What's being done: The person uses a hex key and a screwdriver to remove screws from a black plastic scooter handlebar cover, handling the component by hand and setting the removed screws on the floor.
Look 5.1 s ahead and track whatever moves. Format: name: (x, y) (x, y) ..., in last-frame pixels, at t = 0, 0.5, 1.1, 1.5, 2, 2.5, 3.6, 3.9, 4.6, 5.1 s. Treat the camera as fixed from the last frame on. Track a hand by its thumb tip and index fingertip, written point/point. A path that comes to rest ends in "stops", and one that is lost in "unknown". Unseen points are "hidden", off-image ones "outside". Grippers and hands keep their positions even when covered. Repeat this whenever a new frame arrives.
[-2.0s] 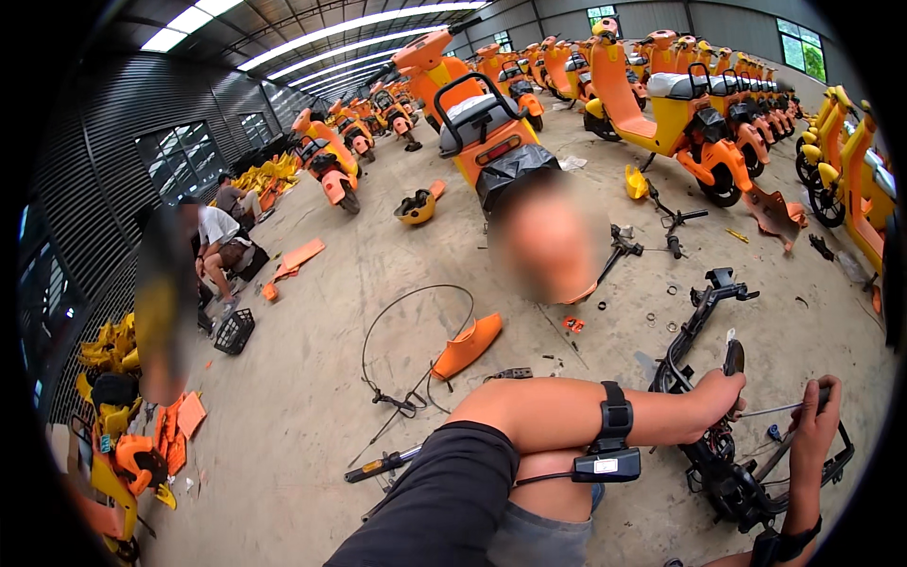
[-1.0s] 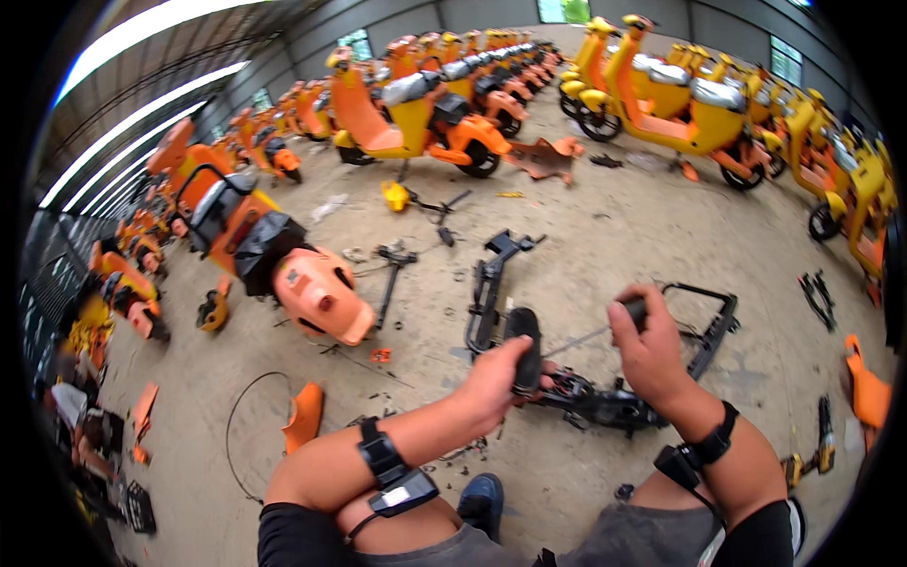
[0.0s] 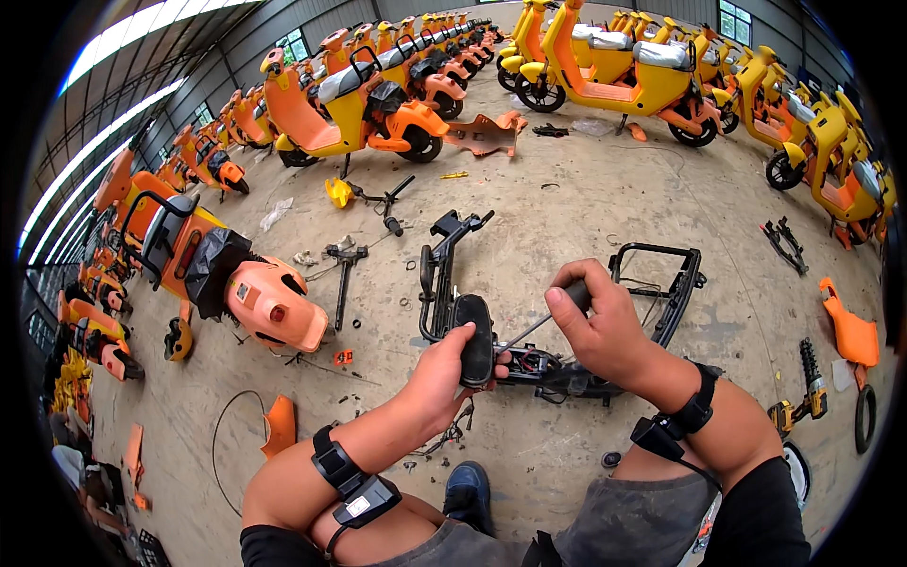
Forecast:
black oval plastic cover with cable: (473, 340) (471, 339) (474, 340) (484, 351) (487, 353) (497, 361) stops
black-handled screwdriver: (550, 315) (541, 327) (540, 332) (547, 322) (545, 321) (544, 335) (554, 336) (547, 333) stops
left hand: (468, 325)/(493, 338) (466, 326)/(487, 338) (469, 324)/(493, 341) (479, 337)/(507, 350) (479, 338)/(509, 353) (491, 342)/(520, 361) (490, 336)/(521, 355) (489, 339)/(518, 356) (492, 339)/(525, 361) (492, 342)/(524, 363)
right hand: (551, 297)/(558, 286) (542, 318)/(548, 302) (544, 321)/(549, 303) (550, 304)/(542, 252) (550, 304)/(543, 264) (561, 320)/(538, 298) (560, 338)/(544, 300) (561, 329)/(535, 297) (558, 336)/(536, 300) (558, 327)/(538, 299)

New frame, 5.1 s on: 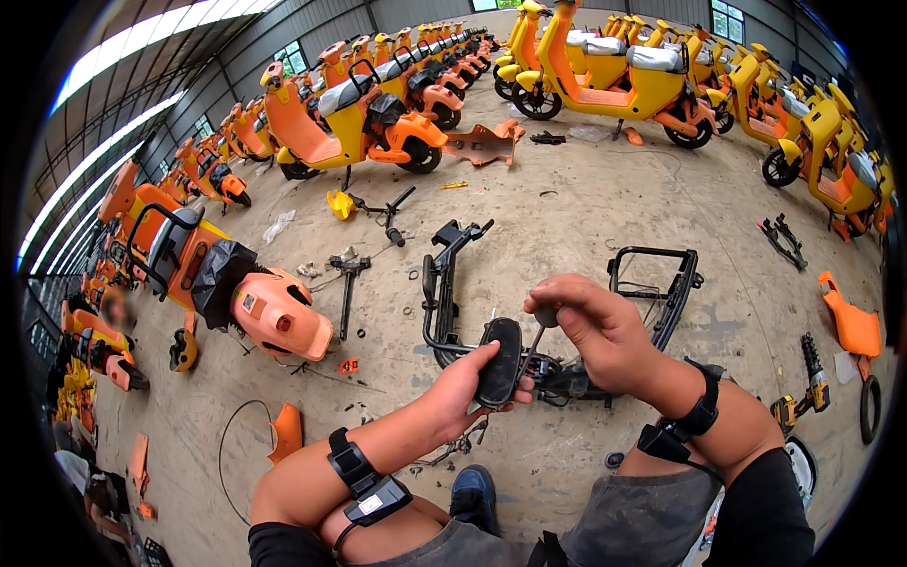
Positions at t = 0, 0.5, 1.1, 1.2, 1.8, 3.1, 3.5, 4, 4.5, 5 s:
black-handled screwdriver: (541, 329) (544, 333) (543, 335) (544, 335) (548, 326) (553, 323) (553, 334) (553, 328) (552, 321) (556, 311)
right hand: (553, 327)/(533, 301) (556, 329)/(536, 294) (558, 326)/(536, 300) (557, 325)/(535, 300) (564, 320)/(547, 292) (566, 317)/(552, 278) (569, 320)/(550, 289) (569, 314)/(551, 277) (566, 309)/(551, 274) (577, 294)/(561, 253)

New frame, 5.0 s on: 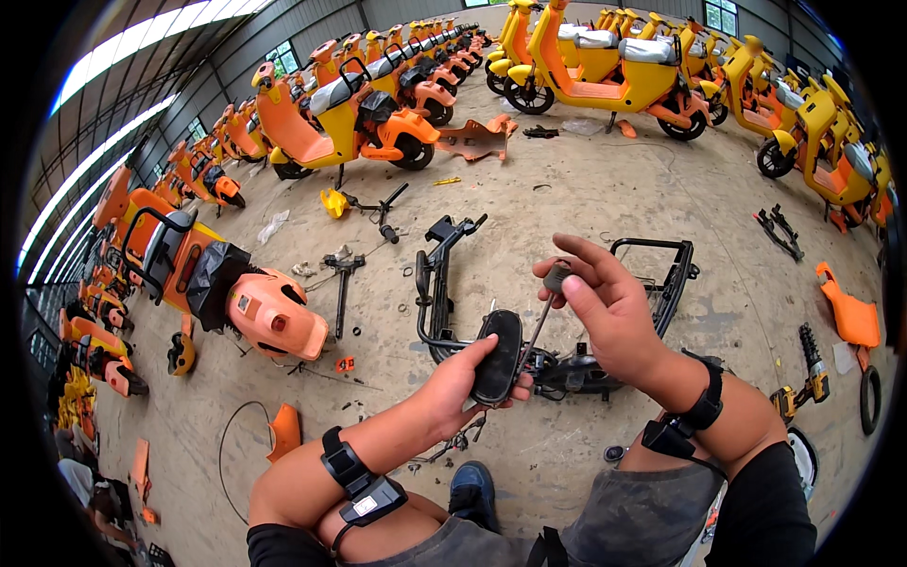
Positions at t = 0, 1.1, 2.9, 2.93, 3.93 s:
black oval plastic cover with cable: (497, 357) (496, 351) (489, 340) (497, 337) (499, 295)
black-handled screwdriver: (548, 303) (562, 299) (561, 347) (569, 343) hidden
left hand: (489, 337)/(519, 358) (512, 356)/(518, 359) (523, 358)/(521, 354) (526, 358)/(524, 354) (523, 337)/(518, 325)
right hand: (570, 286)/(552, 245) (568, 280)/(566, 237) (537, 359)/(534, 352) (539, 357)/(537, 351) (581, 406)/(580, 398)

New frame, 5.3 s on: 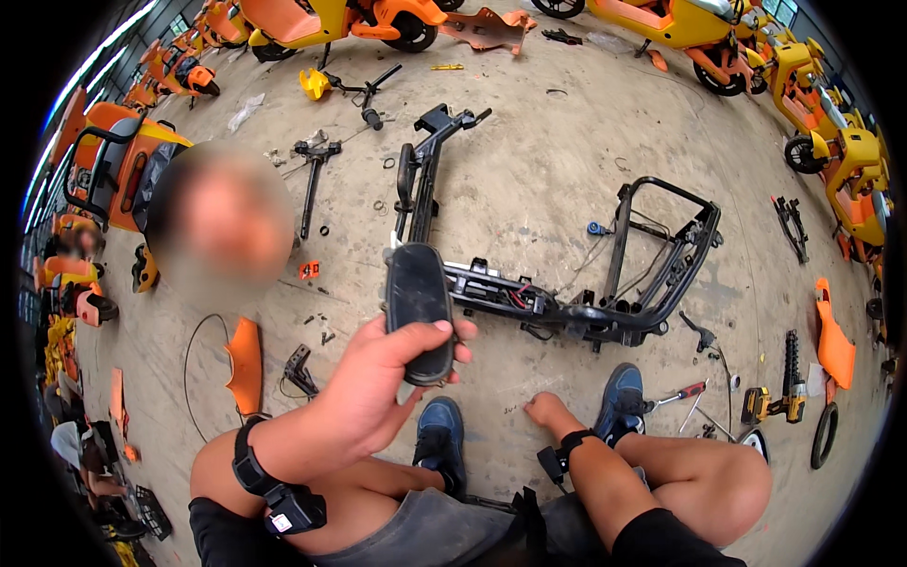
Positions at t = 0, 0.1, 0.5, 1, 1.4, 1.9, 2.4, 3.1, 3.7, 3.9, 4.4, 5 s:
black oval plastic cover with cable: (419, 312) (431, 306) (398, 287) (392, 291) (350, 351) (274, 331) (259, 277) (477, 308) (456, 348) (463, 324) (487, 338) (508, 355)
black-handled screwdriver: hidden hidden hidden (544, 422) (533, 443) (560, 454) (684, 493) (611, 294) (624, 339) (627, 336) (602, 324) (616, 331)
left hand: (442, 324)/(454, 316) (451, 319)/(465, 312) (404, 287)/(415, 285) (389, 285)/(399, 293) (348, 350)/(363, 348) (290, 336)/(310, 320) (275, 282)/(302, 276) (501, 319)/(510, 299) (470, 385)/(488, 356) (468, 320)/(493, 322) (488, 326)/(511, 326) (513, 336)/(532, 337)
right hand: (522, 405)/(532, 408) (528, 404)/(536, 407) (516, 393)/(522, 399) (489, 399)/(495, 406) (470, 447)/(478, 449) (505, 388)/(521, 380) (688, 503)/(696, 446) (599, 315)/(621, 299) (610, 347)/(639, 333) (613, 349)/(641, 327) (603, 312)/(612, 300) (623, 320)/(623, 307)

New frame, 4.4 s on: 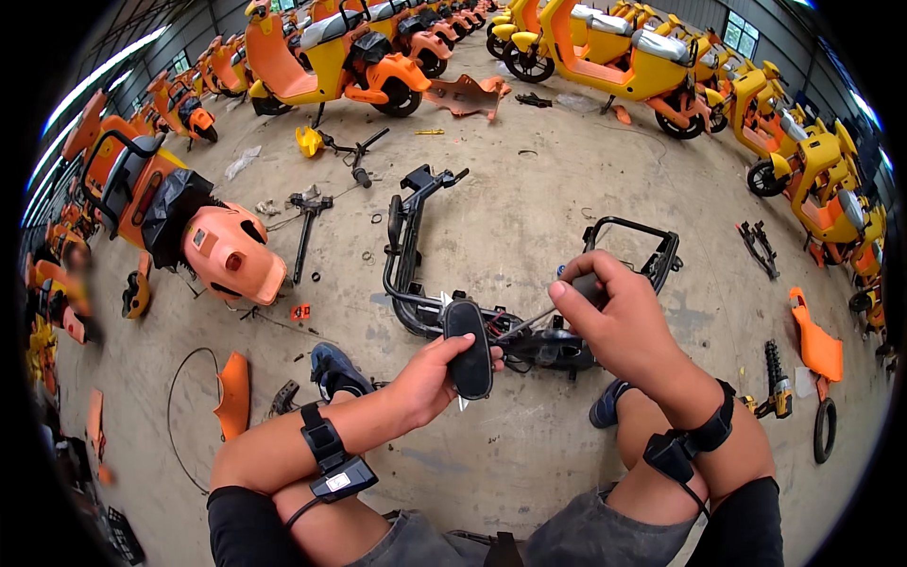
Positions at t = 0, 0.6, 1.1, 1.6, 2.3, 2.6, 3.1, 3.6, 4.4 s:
black oval plastic cover with cable: (468, 349) (487, 362) (492, 362) (495, 369) (485, 361) (497, 363) (508, 362) (521, 361) (509, 364)
black-handled screwdriver: (560, 306) (571, 308) (564, 309) (587, 311) (578, 315) (592, 316) (600, 307) (600, 303) (577, 307)
left hand: (467, 336)/(488, 339) (490, 342)/(507, 348) (497, 346)/(511, 351) (506, 353)/(519, 353) (491, 343)/(507, 346) (506, 346)/(522, 354) (512, 345)/(526, 347) (528, 344)/(541, 347) (515, 344)/(533, 351)
right hand: (557, 292)/(566, 289) (573, 293)/(575, 292) (554, 312)/(560, 300) (570, 315)/(574, 300) (559, 316)/(565, 302) (574, 315)/(581, 299) (591, 291)/(597, 287) (587, 290)/(597, 286) (563, 310)/(571, 291)

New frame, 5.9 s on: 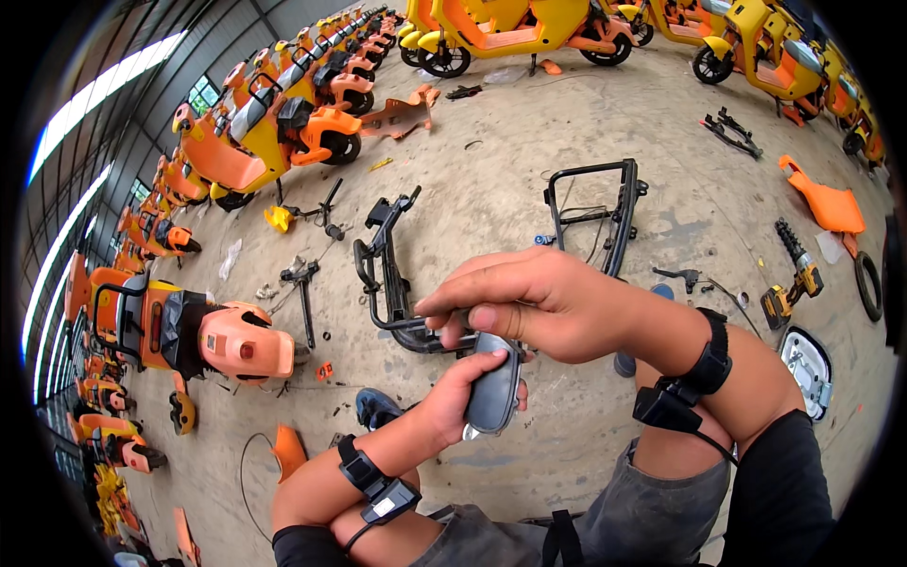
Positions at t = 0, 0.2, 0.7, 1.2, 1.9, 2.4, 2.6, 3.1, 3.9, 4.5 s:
black oval plastic cover with cable: (492, 384) (479, 375) (475, 368) (472, 370) (471, 369) (473, 370) (471, 369) (471, 375) (474, 370) (472, 366)
black-handled screwdriver: (465, 318) (481, 316) (475, 299) (478, 316) (462, 313) (474, 295) (462, 304) (477, 310) (470, 303) (464, 301)
left hand: (498, 351)/(521, 365) (478, 338)/(500, 349) (475, 337)/(495, 353) (469, 333)/(494, 341) (469, 335)/(491, 353) (470, 337)/(491, 352) (470, 337)/(492, 354) (467, 339)/(490, 349) (468, 337)/(490, 350) (471, 337)/(500, 341)
right hand: (477, 329)/(425, 311) (474, 356)/(433, 318) (479, 317)/(436, 286) (468, 337)/(438, 318) (475, 321)/(429, 302) (472, 321)/(438, 287) (475, 315)/(435, 296) (475, 337)/(448, 307) (470, 326)/(448, 299) (473, 305)/(440, 292)

